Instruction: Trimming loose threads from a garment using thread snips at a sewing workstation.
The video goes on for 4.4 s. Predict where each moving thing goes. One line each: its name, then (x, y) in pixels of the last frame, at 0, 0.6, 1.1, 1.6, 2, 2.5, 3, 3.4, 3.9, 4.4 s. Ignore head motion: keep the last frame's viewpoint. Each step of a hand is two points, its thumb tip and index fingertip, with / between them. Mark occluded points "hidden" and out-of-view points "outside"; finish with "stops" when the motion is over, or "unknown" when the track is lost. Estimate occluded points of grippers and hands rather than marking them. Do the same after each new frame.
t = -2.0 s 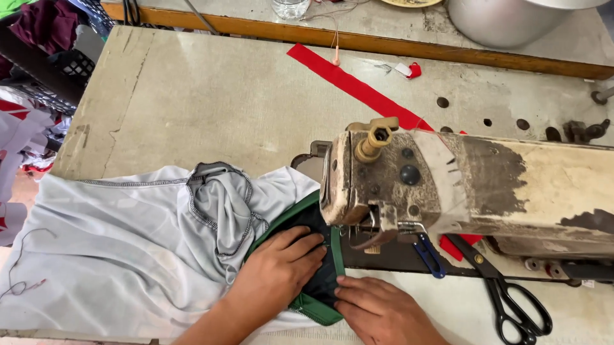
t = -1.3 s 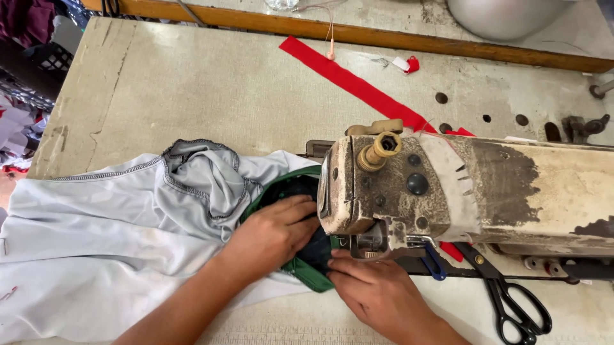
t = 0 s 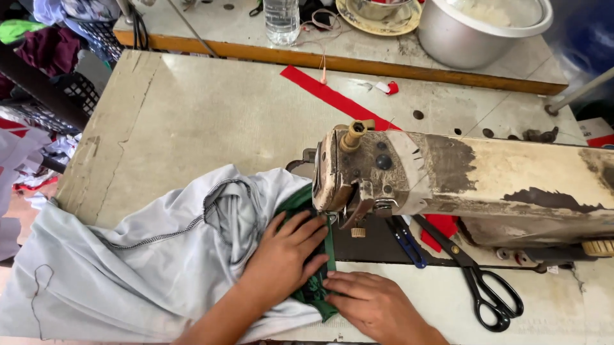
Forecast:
light grey shirt with green collar: (187, 254) (189, 233) (184, 219) (181, 252) (183, 245) (181, 223) (182, 222) (183, 212) (184, 209) (182, 205)
left hand: (326, 256)/(327, 232) (313, 231)/(316, 208) (317, 231)/(305, 230) (339, 254)/(335, 256) (311, 258)/(312, 236) (320, 261)/(324, 238) (314, 257)/(319, 242) (309, 239)/(314, 228) (308, 229)/(313, 218) (307, 227)/(312, 214)
right hand: (334, 304)/(325, 299) (327, 273)/(320, 268) (327, 249)/(319, 240) (342, 288)/(331, 275) (330, 289)/(328, 279) (332, 267)/(327, 255) (334, 264)/(329, 253) (335, 251)/(329, 235) (336, 242)/(329, 229) (334, 242)/(327, 226)

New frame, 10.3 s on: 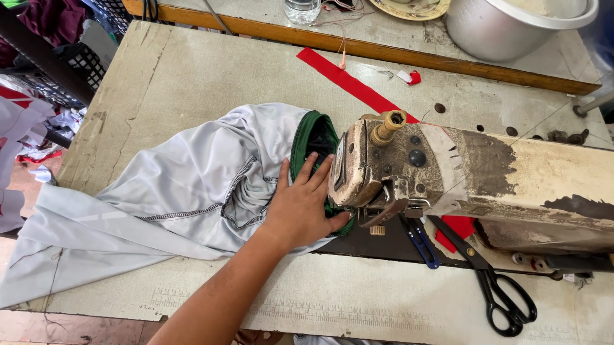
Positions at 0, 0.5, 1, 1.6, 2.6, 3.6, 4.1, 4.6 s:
light grey shirt with green collar: (192, 190) (193, 189) (196, 190) (200, 188) (242, 128) (233, 115) (236, 177) (226, 190)
left hand: (351, 217)/(330, 168) (350, 217)/(330, 168) (349, 218)/(331, 169) (197, 232)/(166, 192) (330, 241)/(329, 222) (285, 180)/(279, 169) (344, 319)/(328, 314) (330, 251)/(335, 228)

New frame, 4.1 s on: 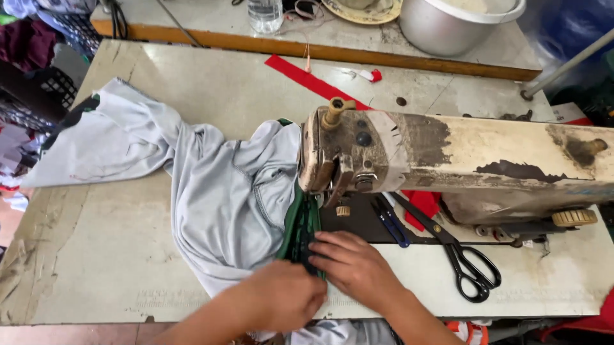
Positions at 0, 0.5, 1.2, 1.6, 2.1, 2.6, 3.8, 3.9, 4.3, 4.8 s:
light grey shirt with green collar: (216, 177) (207, 191) (200, 173) (200, 166) (203, 155) (202, 158) (195, 167) stops
blue-handled thread snips: (390, 222) (390, 222) (390, 222) (390, 222) (390, 222) hidden (321, 242) (326, 244) (320, 242) (311, 252)
left hand: (325, 299)/(311, 297) (308, 239)/(312, 218) (301, 221)/(302, 198) (300, 210)/(301, 187) (299, 206)/(298, 201) (267, 243)/(266, 237) (265, 234)/(266, 229) (271, 242)/(277, 222) (272, 234)/(274, 233) (273, 237)/(277, 234)
right hand: (320, 271)/(311, 258) (325, 275)/(318, 268) (317, 257)/(310, 250) (315, 243)/(307, 237) (313, 228)/(305, 221) (360, 223)/(363, 211) (314, 249)/(321, 232) (315, 246)/(322, 231) (312, 246)/(317, 230) (301, 258)/(304, 240)

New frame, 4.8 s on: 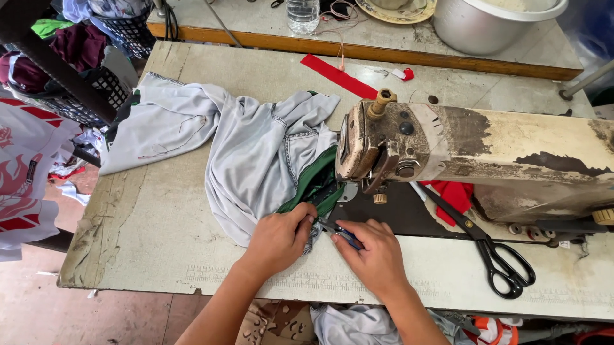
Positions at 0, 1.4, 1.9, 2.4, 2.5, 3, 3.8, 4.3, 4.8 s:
light grey shirt with green collar: (240, 151) (254, 158) (256, 156) (256, 155) (255, 156) (254, 156) (253, 156) (252, 157) (260, 166)
blue-handled thread snips: (343, 234) (379, 223) (373, 251) (376, 226) (370, 232) (358, 236) (373, 233) (433, 220) (433, 220)
left hand: (308, 219)/(311, 216) (326, 239)/(342, 226) (329, 223)/(328, 224) (328, 227)/(331, 222) (328, 227)/(330, 221) (328, 227)/(330, 224) (244, 219)/(248, 210) (335, 270)/(335, 248) (360, 265)/(351, 268)
right hand: (334, 240)/(337, 224) (376, 227)/(374, 217) (359, 245)/(347, 247) (372, 231)/(373, 217) (362, 235)/(365, 221) (351, 240)/(355, 228) (366, 238)/(372, 220) (347, 241)/(337, 225) (349, 246)/(342, 235)

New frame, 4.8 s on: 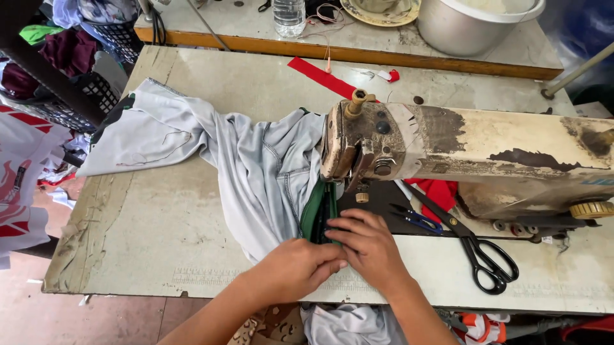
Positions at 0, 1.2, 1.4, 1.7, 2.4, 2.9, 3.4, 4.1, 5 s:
light grey shirt with green collar: (245, 168) (235, 156) (234, 157) (230, 146) (237, 142) (244, 155) (238, 155) (234, 141) (236, 139)
left hand: (343, 263)/(335, 266) (321, 218)/(324, 202) (319, 218)/(322, 201) (317, 206)/(320, 186) (321, 238)/(314, 237) (325, 222)/(327, 215) (315, 221)/(320, 212) (329, 202)/(320, 167) (330, 200)/(323, 168)
right hand: (334, 244)/(327, 234) (334, 245)/(329, 239) (333, 246)/(328, 239) (332, 229)/(326, 225) (333, 224)/(327, 215) (335, 247)/(330, 240) (332, 243)/(326, 237) (331, 230)/(326, 227) (344, 235)/(337, 217)

